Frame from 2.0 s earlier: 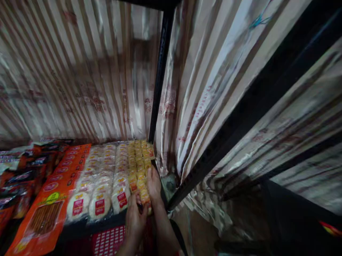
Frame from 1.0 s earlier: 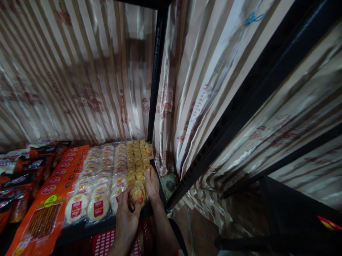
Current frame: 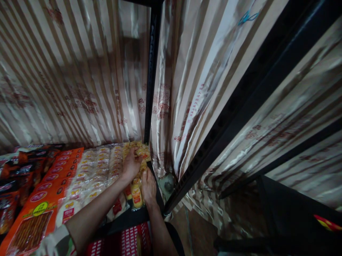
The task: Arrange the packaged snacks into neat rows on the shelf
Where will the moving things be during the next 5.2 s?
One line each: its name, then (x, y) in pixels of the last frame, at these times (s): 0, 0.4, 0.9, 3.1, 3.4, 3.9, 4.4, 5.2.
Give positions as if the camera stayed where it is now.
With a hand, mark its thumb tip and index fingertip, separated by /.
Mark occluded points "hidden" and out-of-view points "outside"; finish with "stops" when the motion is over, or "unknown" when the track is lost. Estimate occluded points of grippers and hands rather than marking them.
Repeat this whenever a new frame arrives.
small yellow snack packet: (142, 152) (145, 151) (146, 153) hidden (149, 157) stops
left hand: (140, 156)/(139, 150) (142, 153)/(142, 148) (144, 155)/(147, 148) unknown

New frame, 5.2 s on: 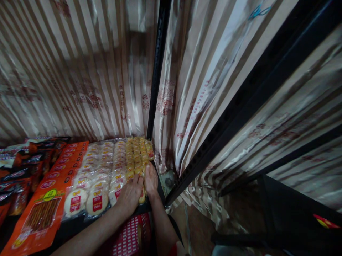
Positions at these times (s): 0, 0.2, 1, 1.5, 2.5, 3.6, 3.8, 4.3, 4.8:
small yellow snack packet: (142, 197) (142, 197) (137, 195) (136, 169) (149, 153) (152, 156) stops
left hand: (136, 190)/(142, 185) (137, 191)/(142, 184) (134, 194)/(138, 181) (135, 170)/(136, 160) (147, 154)/(151, 149) (150, 156)/(153, 154) (150, 156)/(151, 153) (150, 156)/(152, 156) (150, 156)/(152, 152)

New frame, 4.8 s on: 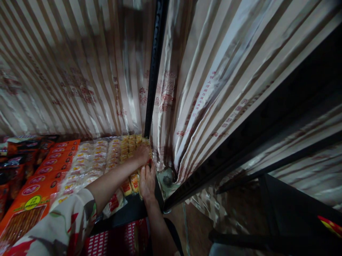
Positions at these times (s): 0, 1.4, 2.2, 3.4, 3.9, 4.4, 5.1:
small yellow snack packet: hidden (141, 187) (141, 193) (148, 162) stops
left hand: (148, 155)/(150, 151) (141, 171)/(142, 173) (141, 183)/(143, 182) (144, 159)/(146, 161) (147, 159)/(152, 156) unknown
right hand: (144, 168)/(143, 163) (149, 173)/(147, 164) (148, 180)/(146, 170) (144, 180)/(145, 171) stops

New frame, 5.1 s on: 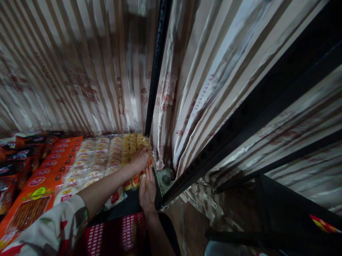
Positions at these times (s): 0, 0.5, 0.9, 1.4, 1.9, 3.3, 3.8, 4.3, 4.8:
small yellow snack packet: (150, 161) (150, 161) (150, 162) (141, 169) stops
left hand: (148, 157)/(150, 157) (147, 158)/(150, 157) (148, 158)/(150, 157) (141, 181)/(146, 174) (128, 187)/(137, 176) (131, 182)/(138, 173) (132, 182)/(138, 173) (130, 184)/(138, 173) (123, 185)/(131, 172)
right hand: (144, 177)/(146, 168) (144, 176)/(146, 167) (144, 176)/(147, 166) (150, 176)/(152, 166) (149, 168)/(149, 159) (147, 155)/(149, 150) (147, 156)/(150, 150) (147, 164)/(151, 156) (145, 175)/(149, 165)

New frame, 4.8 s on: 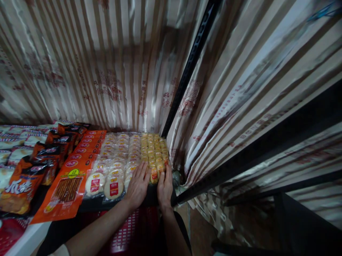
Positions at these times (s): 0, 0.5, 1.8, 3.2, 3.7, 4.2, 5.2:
right hand: (163, 173)/(167, 165) (160, 179)/(164, 170) (160, 179)/(164, 170) (161, 156)/(159, 148) (154, 139)/(151, 134) (151, 140)/(148, 134) (155, 141)/(150, 137)

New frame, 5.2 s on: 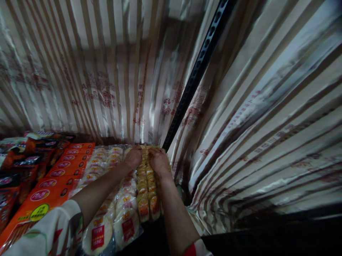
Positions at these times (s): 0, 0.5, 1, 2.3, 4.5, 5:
left hand: (139, 156)/(144, 157) (143, 159)/(149, 158) (138, 165)/(145, 166) (143, 174)/(149, 171) unknown
right hand: (154, 156)/(147, 151) (159, 158)/(154, 153) unknown

